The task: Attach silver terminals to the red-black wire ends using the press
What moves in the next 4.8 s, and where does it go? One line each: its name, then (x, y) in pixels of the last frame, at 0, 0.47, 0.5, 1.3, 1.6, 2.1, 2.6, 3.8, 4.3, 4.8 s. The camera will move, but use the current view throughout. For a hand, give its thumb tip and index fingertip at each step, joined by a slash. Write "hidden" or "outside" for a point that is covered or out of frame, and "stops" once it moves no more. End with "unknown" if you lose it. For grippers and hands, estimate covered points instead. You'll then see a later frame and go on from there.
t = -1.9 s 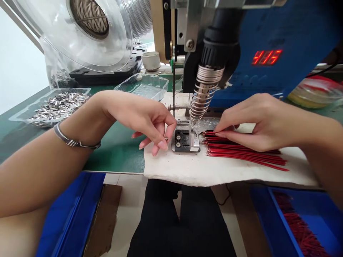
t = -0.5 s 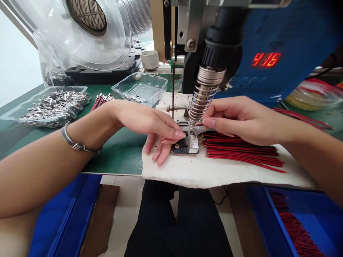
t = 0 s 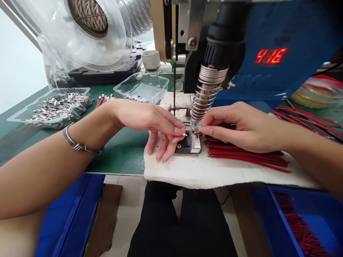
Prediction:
silver terminal: (184, 135) (191, 130) stops
left hand: (203, 146)/(168, 149) (198, 144)/(175, 152) (198, 143)/(175, 153) (200, 145)/(165, 145) (201, 145)/(167, 144) (197, 141)/(171, 152) (202, 139)/(170, 154) (194, 138)/(168, 139) (199, 141)/(170, 142) (202, 139)/(170, 147)

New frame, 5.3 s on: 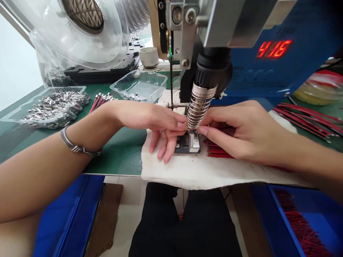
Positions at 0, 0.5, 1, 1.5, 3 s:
red-black wire: (195, 129) (195, 129) (204, 131) (208, 130) (211, 128)
left hand: (204, 139)/(167, 145) (204, 141)/(168, 148) (192, 137)/(168, 146) (198, 149)/(169, 148) (202, 149)/(167, 149)

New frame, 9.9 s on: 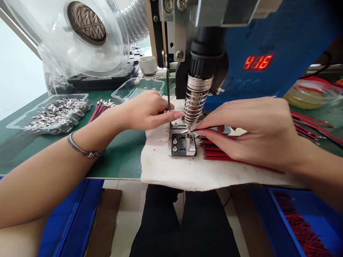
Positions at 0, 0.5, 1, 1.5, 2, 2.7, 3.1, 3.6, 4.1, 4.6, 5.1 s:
silver terminal: (185, 132) (186, 139) (187, 131) (186, 130) (186, 131) (185, 138) (194, 176) (163, 138) (128, 126) (122, 119) (119, 116)
red-black wire: (210, 128) (214, 135) (212, 130) (210, 129) (207, 127) (211, 133) (210, 169) (161, 206) (118, 150) (89, 148) (103, 136)
right hand: (200, 126)/(197, 133) (202, 131)/(201, 146) (206, 126)/(204, 137) (205, 125)/(202, 137) (204, 124)/(202, 136) (201, 130)/(201, 140) (206, 163)/(206, 165) (214, 151)/(229, 156) (217, 151)/(228, 152) (218, 150)/(224, 150) (220, 149)/(222, 150)

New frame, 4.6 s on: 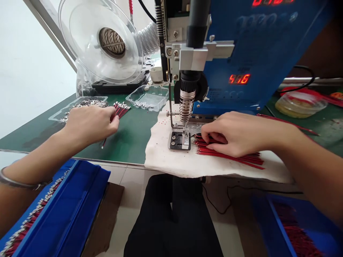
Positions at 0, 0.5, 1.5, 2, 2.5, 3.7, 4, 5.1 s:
red-black wire: (106, 139) (116, 131) hidden hidden hidden hidden hidden hidden
silver terminal: hidden hidden hidden hidden hidden (164, 141) (167, 142) (175, 133)
left hand: (116, 116)/(107, 126) (120, 126)/(110, 130) unknown
right hand: (209, 147)/(214, 147) (210, 146)/(213, 147) (208, 144)/(217, 144) (211, 143)/(218, 146) (206, 132)/(206, 139) (191, 133)/(192, 140) stops

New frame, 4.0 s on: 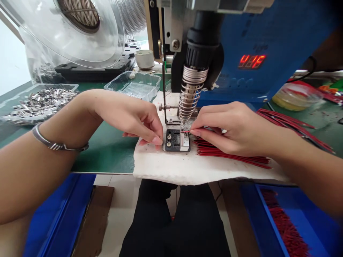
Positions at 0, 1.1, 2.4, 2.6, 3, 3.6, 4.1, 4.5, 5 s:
silver terminal: (162, 143) (173, 133) (180, 128) stops
left hand: (166, 151)/(154, 158) (181, 151)/(156, 158) (178, 130)/(172, 144) (178, 129)/(171, 143) (177, 133)/(160, 143) (179, 134)/(160, 141) (179, 134)/(159, 145) (179, 132)/(159, 146) (179, 132)/(159, 143)

